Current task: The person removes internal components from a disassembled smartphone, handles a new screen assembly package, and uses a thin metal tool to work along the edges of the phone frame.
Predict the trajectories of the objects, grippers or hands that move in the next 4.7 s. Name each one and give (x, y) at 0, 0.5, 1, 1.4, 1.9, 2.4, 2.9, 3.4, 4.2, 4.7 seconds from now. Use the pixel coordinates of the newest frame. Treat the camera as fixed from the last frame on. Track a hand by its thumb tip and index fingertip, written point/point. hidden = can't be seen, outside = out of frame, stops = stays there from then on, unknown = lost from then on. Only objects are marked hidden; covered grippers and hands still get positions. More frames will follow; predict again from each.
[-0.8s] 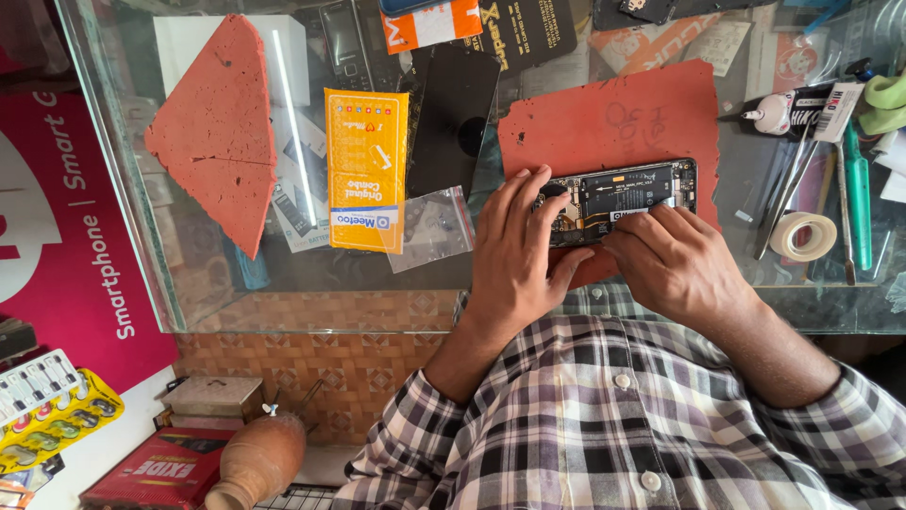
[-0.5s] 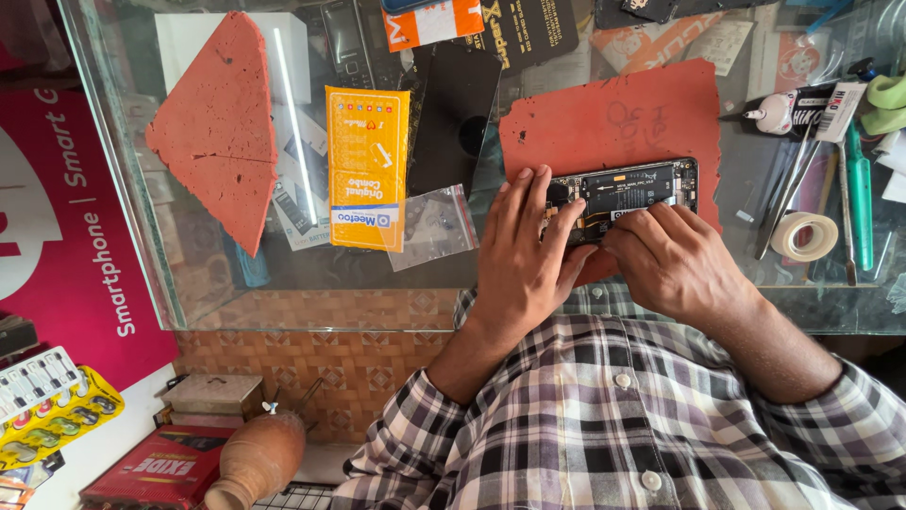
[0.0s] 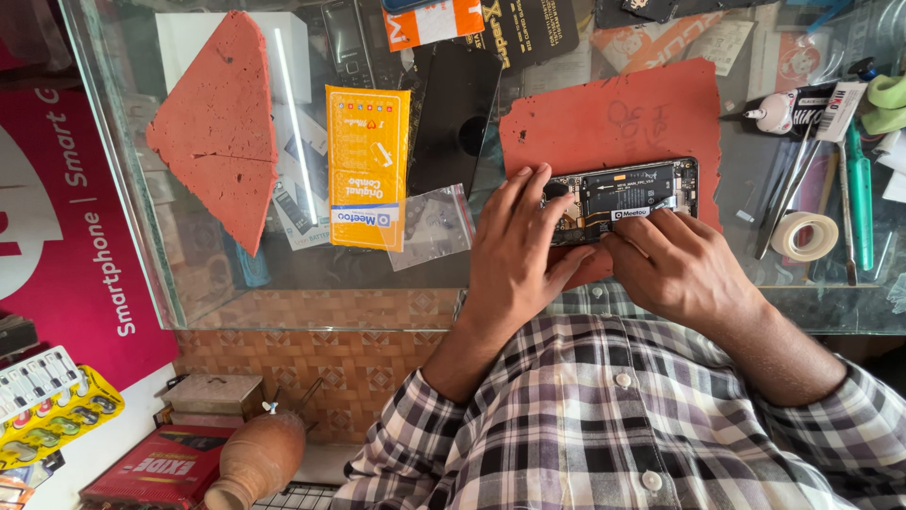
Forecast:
left hand: (590, 250)/(568, 194) (563, 244)/(559, 200) (564, 241)/(561, 189) (556, 261)/(559, 244) (560, 253)/(553, 246) (576, 250)/(574, 197) (584, 251)/(583, 206) (574, 247)/(583, 217) (582, 242)/(587, 225) (571, 226)/(584, 216)
right hand: (620, 256)/(609, 239) (613, 266)/(588, 241) (609, 259)/(593, 241) (605, 271)/(597, 252) (619, 255)/(619, 248) (605, 254)/(623, 183) (617, 260)/(616, 247) (608, 266)/(601, 244) (639, 223)/(626, 214) (637, 226)/(620, 214)

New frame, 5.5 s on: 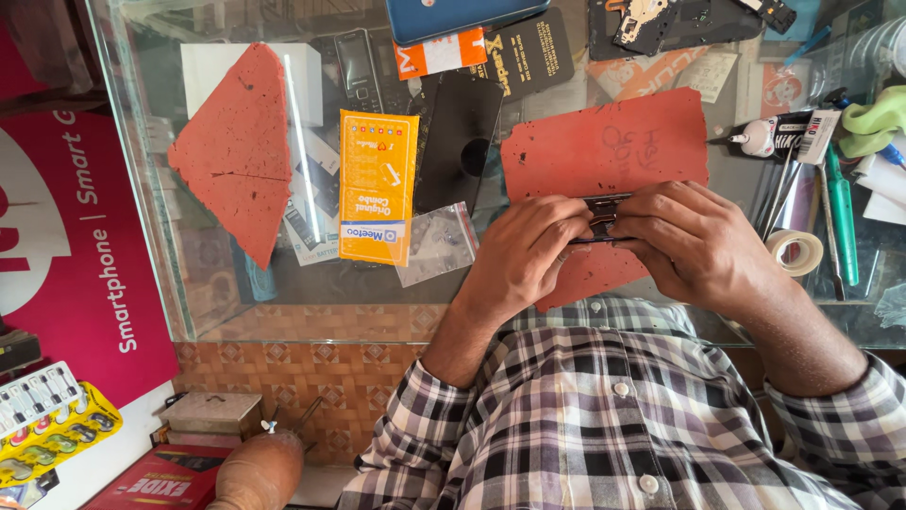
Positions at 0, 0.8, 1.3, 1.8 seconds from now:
disassembled smartphone: (604, 218) (624, 194) (633, 207) (630, 226)
left hand: (577, 241)/(584, 226) (577, 203)/(582, 178) (579, 214)/(579, 191) (602, 252)/(604, 208)
right hand: (631, 244)/(624, 230) (651, 206)/(646, 179) (653, 226)/(661, 192) (670, 228)/(679, 206)

